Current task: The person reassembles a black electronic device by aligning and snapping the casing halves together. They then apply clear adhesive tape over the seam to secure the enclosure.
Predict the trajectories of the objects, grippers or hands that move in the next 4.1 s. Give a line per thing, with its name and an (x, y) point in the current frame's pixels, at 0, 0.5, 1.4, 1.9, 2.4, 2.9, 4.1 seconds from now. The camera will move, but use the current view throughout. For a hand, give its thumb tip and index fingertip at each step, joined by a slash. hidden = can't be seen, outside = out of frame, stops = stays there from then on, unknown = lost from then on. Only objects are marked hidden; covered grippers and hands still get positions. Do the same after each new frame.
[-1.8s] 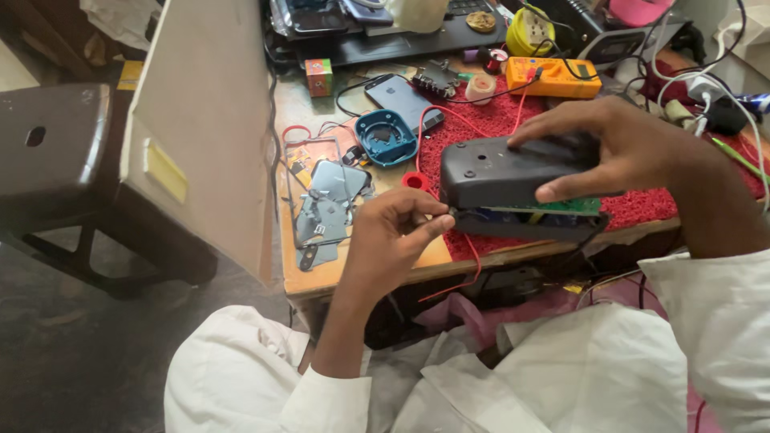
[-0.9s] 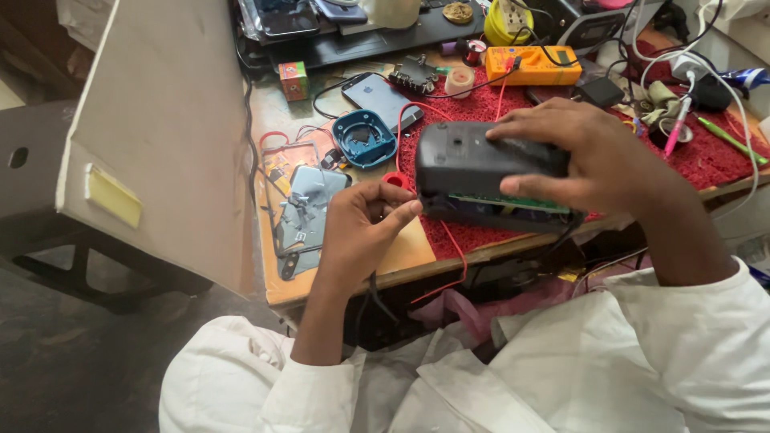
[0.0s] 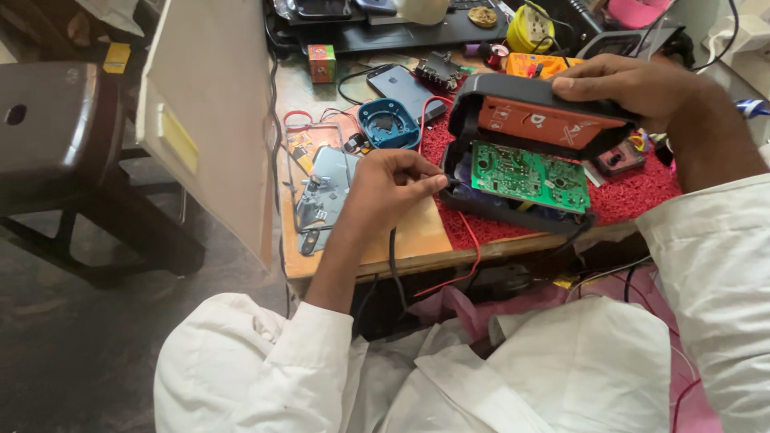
black power cable: (393, 259) (394, 260) (400, 252) (400, 249) (457, 243) stops
left hand: (442, 181)/(438, 178) (441, 182)/(438, 176) (435, 181)/(441, 167) (431, 179)/(436, 162) (451, 183)/(453, 85) (515, 101)/(505, 77) (497, 104)/(504, 74)
right hand: (564, 85)/(556, 86) (559, 103)/(539, 102) (563, 115)/(536, 107) (562, 122)/(532, 107) (557, 119)/(543, 109) (580, 134)/(557, 96) (566, 129)/(575, 102)

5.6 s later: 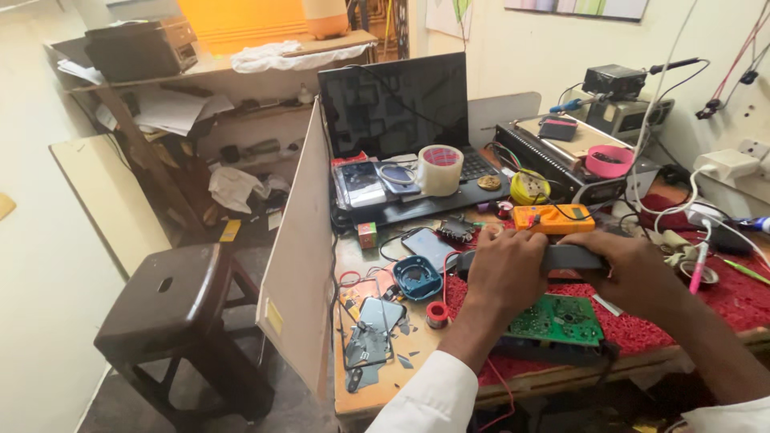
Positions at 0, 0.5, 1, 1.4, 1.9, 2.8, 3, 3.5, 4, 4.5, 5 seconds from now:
black plastic casing cover: (551, 257) (554, 255) (555, 249) (554, 249) (554, 256) (556, 260) (552, 261) (539, 269) (537, 277) stops
left hand: (538, 264)/(537, 252) (540, 266)/(538, 252) (549, 264)/(535, 246) (553, 266)/(534, 247) (552, 271)/(536, 248) (540, 271)/(544, 253) (531, 272)/(540, 245) (490, 279)/(495, 252) (493, 300)/(496, 258) (484, 291)/(489, 260) (487, 289)/(492, 255)
right hand: (580, 272)/(566, 239) (588, 270)/(564, 238) (563, 279)/(569, 227) (569, 274)/(571, 252) (568, 282)/(568, 253) (573, 281)/(570, 259) (574, 280)/(571, 258) (574, 283)/(571, 257) (576, 282)/(566, 259) (571, 283)/(565, 261) (569, 285)/(564, 260)

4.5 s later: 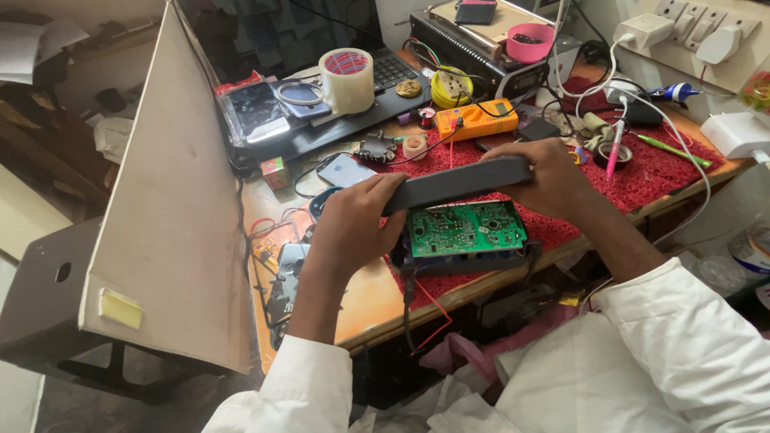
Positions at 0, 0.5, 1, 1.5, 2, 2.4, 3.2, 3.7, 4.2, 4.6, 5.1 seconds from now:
black plastic casing cover: (457, 185) (458, 184) (452, 171) stops
left hand: (403, 211)/(403, 176) (405, 208)/(403, 170) (406, 188)/(404, 155) (404, 185)/(404, 156) (401, 181)/(399, 152) (403, 183)/(400, 154) (404, 184)/(401, 154) (404, 186)/(401, 154) (405, 185)/(401, 155) (406, 186)/(403, 156) (399, 190)/(400, 159)
right hand: (492, 185)/(484, 162) (491, 187)/(484, 161) (481, 183)/(480, 153) (478, 190)/(477, 160) (488, 178)/(500, 132) (496, 171)/(520, 154) (496, 168)/(507, 146) (494, 172)/(499, 145) (493, 172)/(498, 148) (494, 171)/(499, 148) (498, 170)/(505, 151)

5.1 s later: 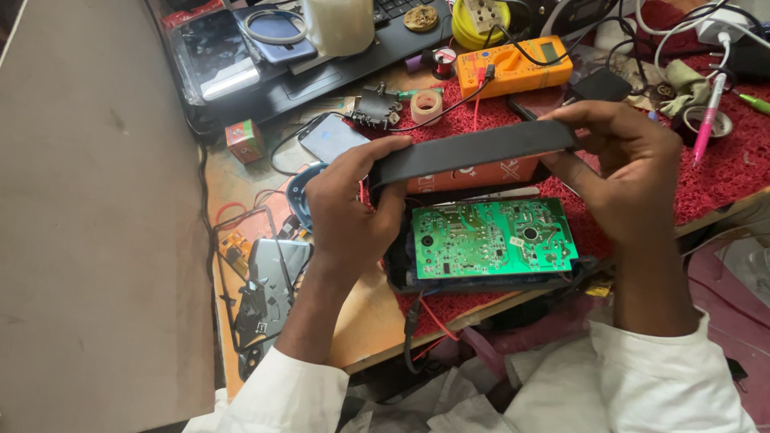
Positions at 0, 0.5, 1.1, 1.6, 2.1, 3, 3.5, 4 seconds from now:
right hand: (543, 151)/(558, 123) (549, 155)/(562, 127) (547, 155)/(559, 128) (547, 159)/(562, 128) (547, 164)/(561, 126) stops

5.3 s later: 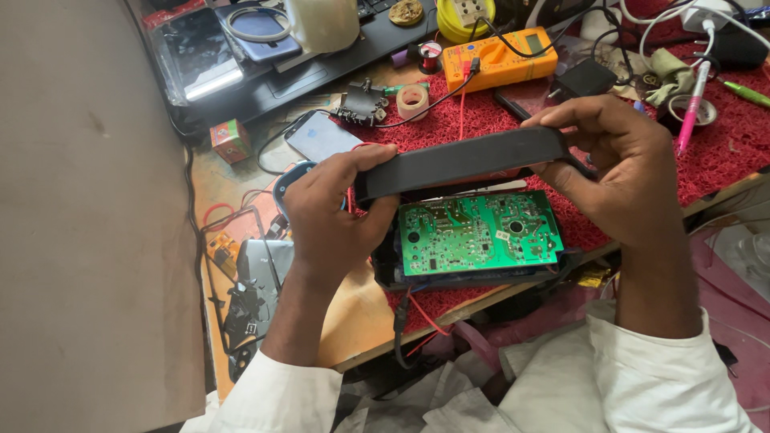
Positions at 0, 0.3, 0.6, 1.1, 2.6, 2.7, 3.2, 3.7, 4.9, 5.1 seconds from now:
black plastic casing cover: (461, 162) (461, 165) (460, 166) (460, 169) (466, 240) (459, 246) (454, 242) (461, 219) (454, 240) (451, 245)
black casing base with green circuit board: (476, 239) (476, 239) (476, 239) (476, 239) (476, 239) (476, 239) (476, 239) (494, 230) (495, 240) (495, 242)
black power cable: (399, 327) (399, 327) (399, 327) (399, 327) (399, 327) (399, 327) (407, 321) (358, 273) (328, 378) (327, 377)
left hand: (389, 187)/(386, 150) (389, 185)/(386, 152) (388, 184)/(387, 153) (391, 185)/(386, 155) (421, 298)/(390, 182) (423, 308)/(385, 184) (419, 345)/(369, 300) (365, 293)/(353, 277) (361, 284)/(357, 270) (364, 283)/(358, 270)
right hand: (533, 159)/(547, 122) (532, 160)/(549, 121) (533, 160)/(549, 123) (534, 161)/(549, 125) (529, 308)/(526, 209) (497, 319)/(478, 192) (494, 304)/(460, 209) (505, 274)/(468, 190) (498, 296)/(430, 214) (498, 301)/(422, 224)

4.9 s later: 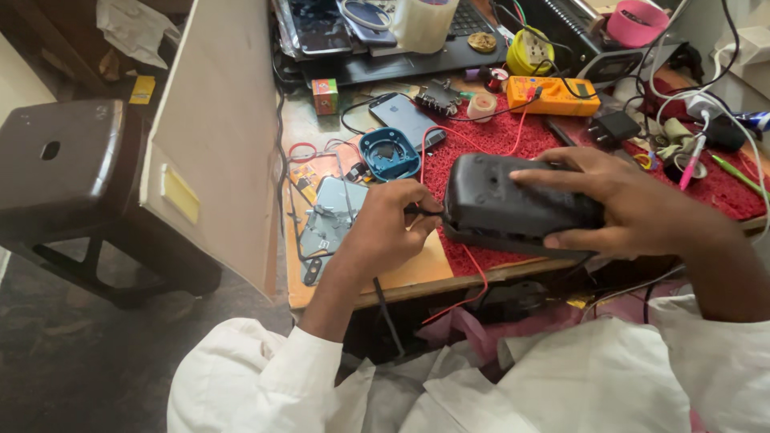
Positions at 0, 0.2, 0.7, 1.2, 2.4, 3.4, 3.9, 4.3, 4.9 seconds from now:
black plastic casing cover: (523, 198) (522, 201) (518, 199) (490, 191) (516, 184) (572, 172) (575, 192) (576, 195) (578, 204)
black casing base with green circuit board: (511, 242) (512, 243) (520, 237) (529, 241) (521, 238) (501, 239) (495, 255) stops
black power cable: (383, 301) (382, 300) (391, 306) (377, 348) (408, 307) hidden hidden hidden hidden
left hand: (437, 222)/(436, 210) (438, 222)/(436, 211) (442, 218)/(436, 207) (440, 218)/(440, 205) (494, 229)/(456, 144) (569, 229)/(567, 114) (564, 247)/(581, 141) (563, 242)/(579, 147) (561, 246)/(584, 151)
right hand: (548, 250)/(511, 174) (548, 252)/(504, 179) (530, 251)/(495, 178) (493, 256)/(476, 157) (545, 236)/(521, 137) (607, 213)/(597, 184) (607, 221)/(603, 205) (601, 238)/(599, 223) (602, 237)/(599, 222)

